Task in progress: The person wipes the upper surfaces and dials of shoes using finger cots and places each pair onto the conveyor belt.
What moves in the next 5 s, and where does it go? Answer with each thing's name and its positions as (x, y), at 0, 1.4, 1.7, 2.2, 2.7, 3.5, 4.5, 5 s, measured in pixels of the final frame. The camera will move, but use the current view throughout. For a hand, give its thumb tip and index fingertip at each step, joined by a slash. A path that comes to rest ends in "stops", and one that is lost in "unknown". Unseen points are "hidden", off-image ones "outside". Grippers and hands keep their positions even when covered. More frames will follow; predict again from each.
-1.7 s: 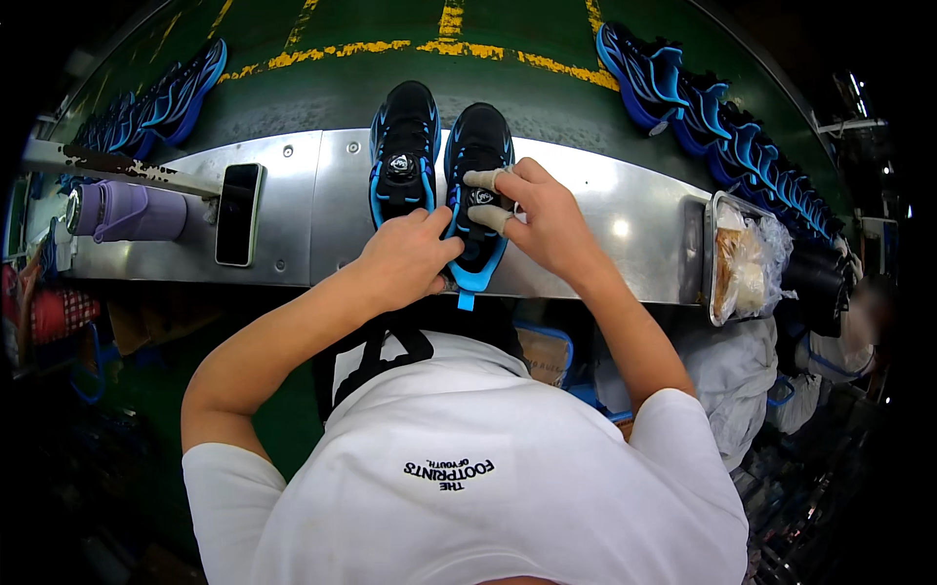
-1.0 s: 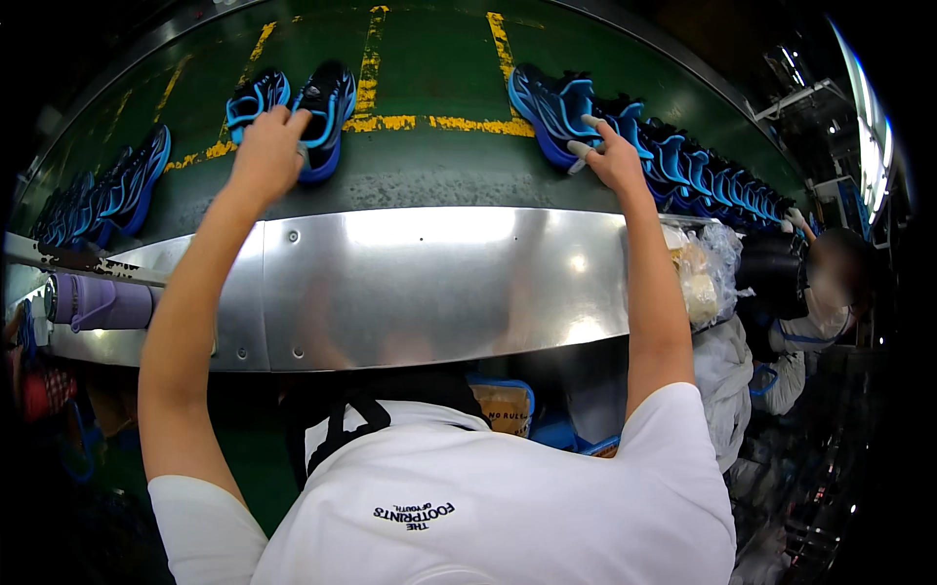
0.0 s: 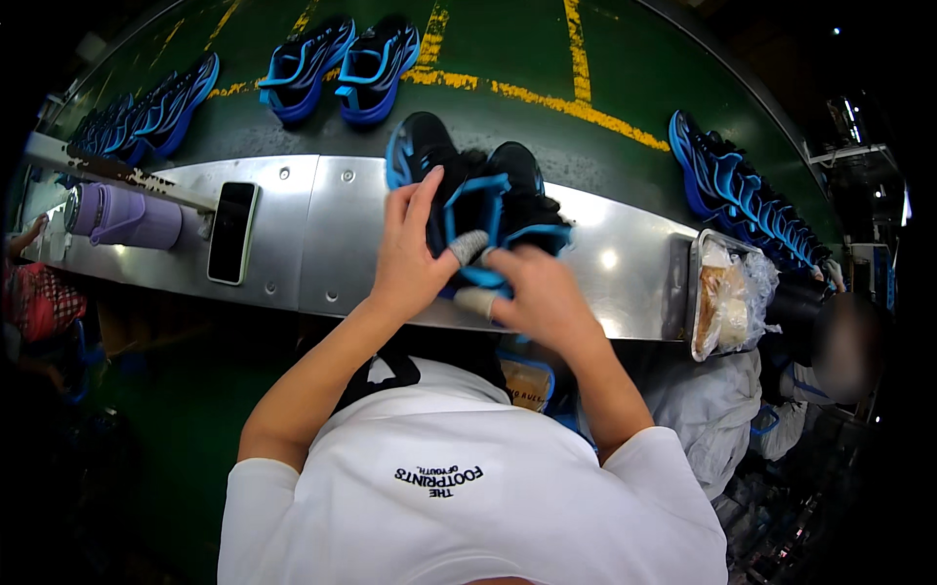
black and blue sneaker: (444, 190) (427, 235) (429, 249) (438, 243) (437, 236) (446, 244) (437, 244) (439, 246)
black and blue sneaker: (524, 205) (506, 266) (505, 275) (513, 277) (509, 262) (519, 274) (511, 281) (506, 276)
left hand: (463, 239)/(436, 174) (437, 270)/(463, 230) (450, 264)/(463, 235) (447, 246)/(453, 216) (447, 257)/(453, 233) (429, 257)/(456, 214) (423, 251)/(447, 206) (435, 265)/(466, 232)
right hand: (480, 297)/(485, 263) (530, 298)/(505, 253) (529, 297)/(501, 269) (504, 294)/(499, 244) (525, 300)/(507, 266) (520, 293)/(514, 253) (508, 311)/(498, 277) (513, 302)/(511, 265)

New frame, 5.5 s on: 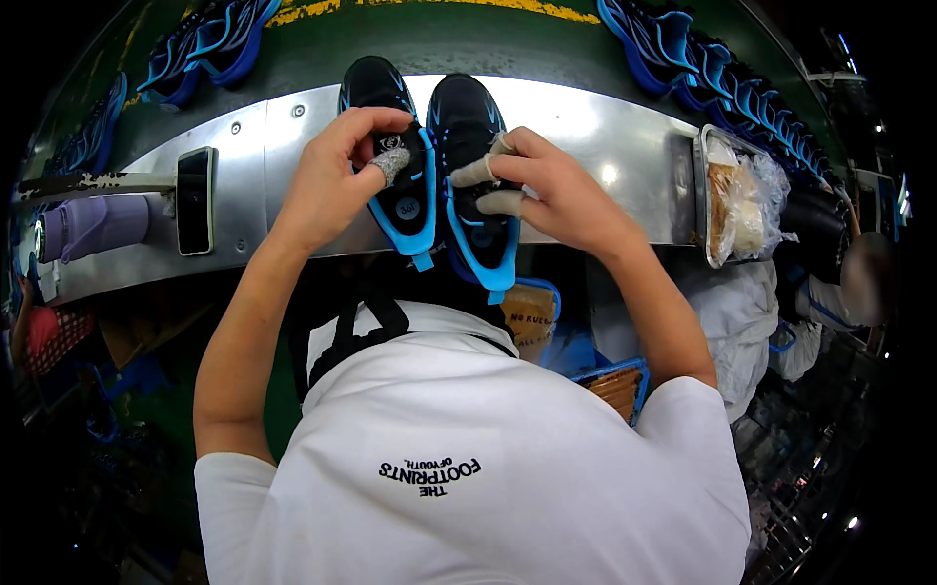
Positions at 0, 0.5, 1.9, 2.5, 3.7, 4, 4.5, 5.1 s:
black and blue sneaker: (387, 152) (387, 151) (384, 151) (384, 149) (392, 151) (389, 149) (295, 8) outside
black and blue sneaker: (473, 175) (473, 177) (472, 188) (472, 188) (472, 188) (472, 180) (368, 41) (319, 6)
black and blue sneaker: (647, 47) (647, 47) (647, 47) (647, 47) (647, 47) (647, 47) (647, 47) (601, 16)
black and blue sneaker: (706, 76) (706, 76) (706, 76) (706, 76) (706, 76) (706, 76) (706, 76) (643, 55)
left hand: (381, 169)/(405, 124) (394, 173)/(410, 121) (360, 185)/(367, 169) (395, 196)/(416, 184) (448, 267)/(460, 235) (464, 260)/(464, 236) (328, 30)/(316, 34) (349, 176)/(369, 161)
right hand: (481, 223)/(466, 185) (482, 214)/(476, 166) (431, 117)/(408, 103) (400, 170)/(382, 141) (509, 135)/(497, 117) (472, 212)/(459, 171) (609, 102)/(615, 76) (597, 62)/(604, 35)

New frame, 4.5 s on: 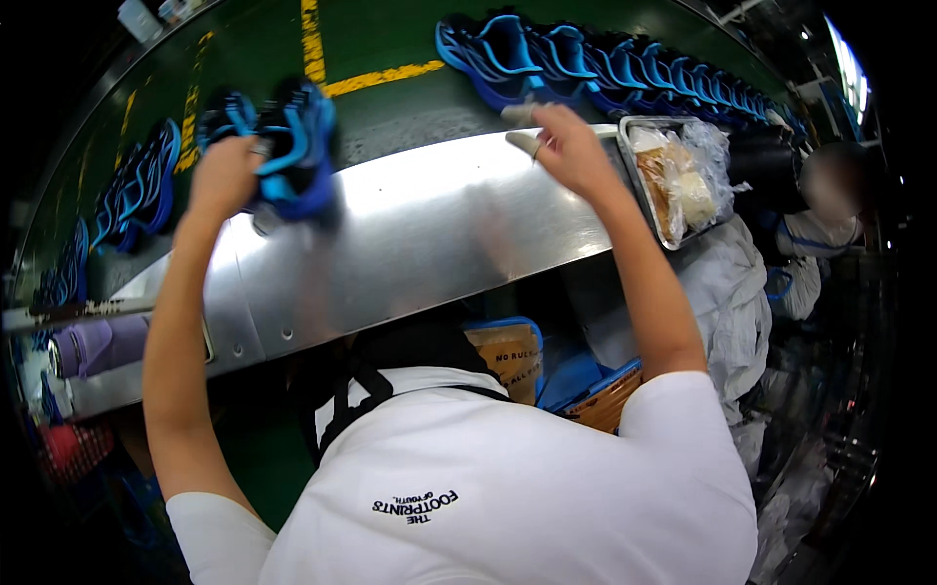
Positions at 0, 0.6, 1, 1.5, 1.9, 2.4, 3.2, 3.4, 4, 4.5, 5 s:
black and blue sneaker: (230, 135) (189, 128) stops
black and blue sneaker: (297, 149) (234, 128) stops
black and blue sneaker: (490, 58) (478, 66) (360, 216) (348, 247) (359, 243) (369, 235) (371, 235) (372, 233) (362, 224) (370, 227) (382, 226)
black and blue sneaker: (559, 61) (535, 83) (459, 218) (459, 247) (456, 238) (452, 245) (465, 246) stops
small blue pad: hidden hidden hidden (664, 435) (664, 435) (664, 435) (664, 435) (664, 435) (632, 433) (648, 431) (780, 244)
left hand: (262, 148)/(254, 152) (313, 272)/(326, 255) (338, 238)/(317, 184) (312, 256)/(341, 214) (348, 267)/(370, 231) (350, 273)/(385, 241) (346, 251)/(375, 221) (344, 248)/(377, 214) (323, 236)/(359, 200) (337, 243)/(364, 209) (357, 253)/(382, 220)
right hand: (509, 142)/(509, 116) (501, 102)/(501, 73) (394, 326)/(388, 302) (409, 269)/(393, 231) (446, 270)/(423, 233) (436, 264)/(419, 254) (570, 237)/(583, 212) (661, 340)/(669, 336) (627, 429)/(635, 453) (646, 430)/(650, 444) (779, 236)/(788, 226)

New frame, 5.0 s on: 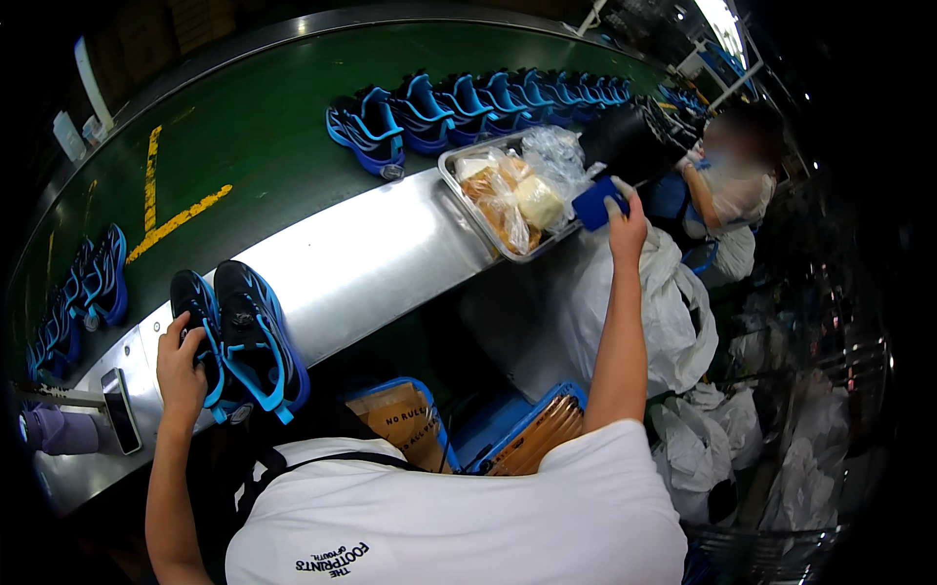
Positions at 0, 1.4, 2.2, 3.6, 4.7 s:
small blue pad: (597, 203) (521, 151) stops
left hand: (192, 364)/(199, 334) (206, 354)/(208, 314) (206, 338)/(208, 315) (207, 361)/(204, 318) (204, 346)/(204, 306)
right hand: (608, 198)/(616, 182) (286, 323)/(250, 322) (273, 341)/(251, 330) (294, 352)/(243, 320) (274, 362)/(256, 336)

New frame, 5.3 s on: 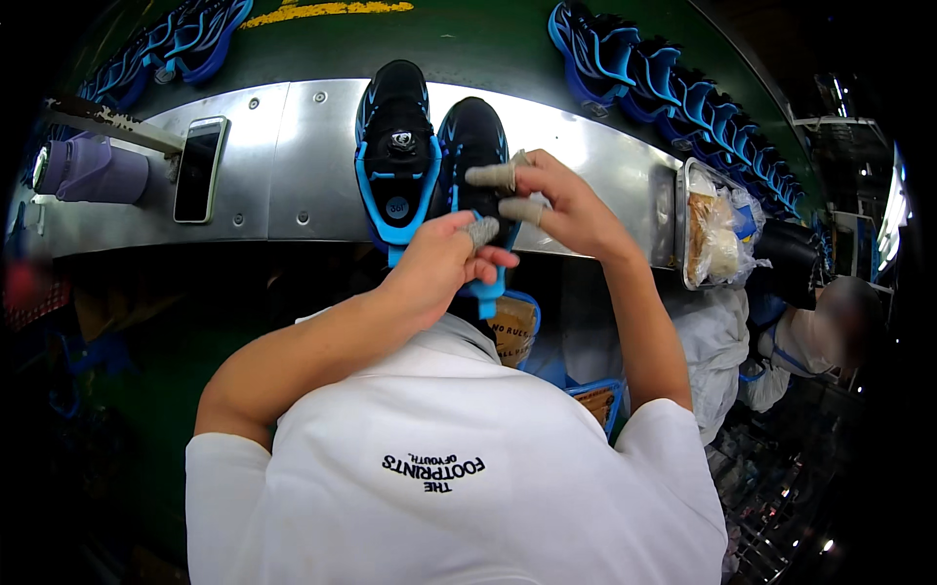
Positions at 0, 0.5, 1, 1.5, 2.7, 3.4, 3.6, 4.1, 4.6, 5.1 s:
left hand: (485, 232)/(503, 233) (486, 235)/(502, 231) (497, 235)/(511, 232) (492, 235)/(510, 236) (415, 180)/(428, 157) (400, 174)/(420, 129) (406, 174)/(422, 124) (406, 175)/(423, 124) (374, 180)/(415, 151) (479, 245)/(460, 235)
right hand: (505, 211)/(481, 177) (505, 215)/(479, 182) (501, 222)/(489, 185) (502, 216)/(496, 179) (516, 130)/(510, 107) (413, 91)/(409, 72) (414, 91)/(406, 71) (417, 92)/(406, 72) (455, 95)/(444, 86) (513, 199)/(500, 160)

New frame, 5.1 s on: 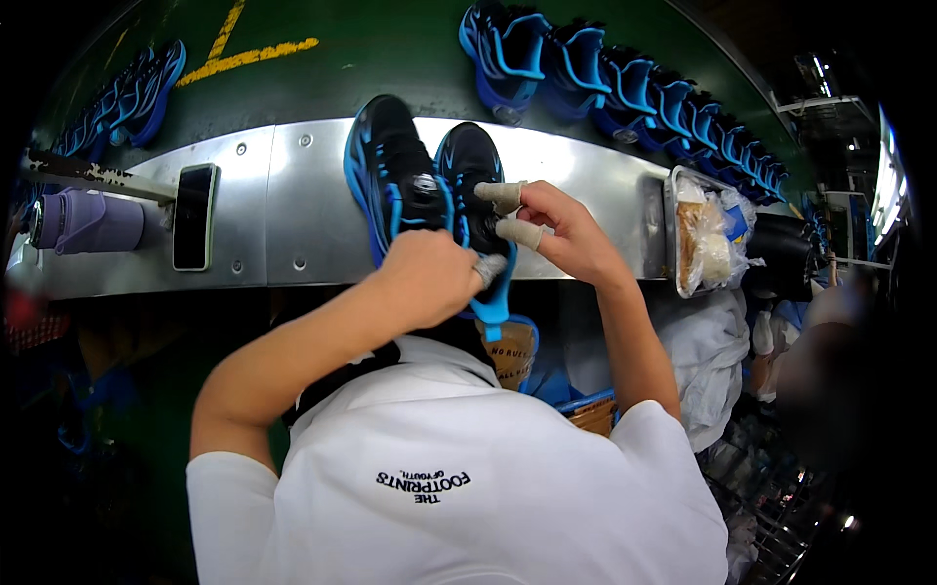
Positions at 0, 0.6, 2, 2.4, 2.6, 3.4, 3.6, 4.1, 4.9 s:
black and blue sneaker: (398, 183) (215, 70) stops
black and blue sneaker: (477, 216) (295, 60) stops
black and blue sneaker: (502, 58) (513, 49) (405, 195) (401, 192) (404, 191) (404, 224) (403, 231) (393, 234) (400, 190)
black and blue sneaker: (572, 70) (574, 68) (477, 202) (469, 191) (470, 196) (476, 221) (476, 227) (474, 221) (495, 200)
left hand: (472, 280)/(453, 270) (493, 52)/(494, 34) (402, 216)/(440, 194) (389, 226)/(426, 210) (393, 222)/(427, 208) (389, 189)/(423, 184) (406, 185)/(436, 181) (387, 171)/(422, 164) (363, 228)/(405, 183)
right hand: (502, 235)/(487, 196) (583, 106)/(592, 83) (518, 219)/(501, 177) (520, 237)/(493, 189) (518, 234)/(493, 188) (490, 193)/(473, 160) (499, 193)/(478, 163) (490, 182)/(471, 151) (478, 232)/(457, 199)

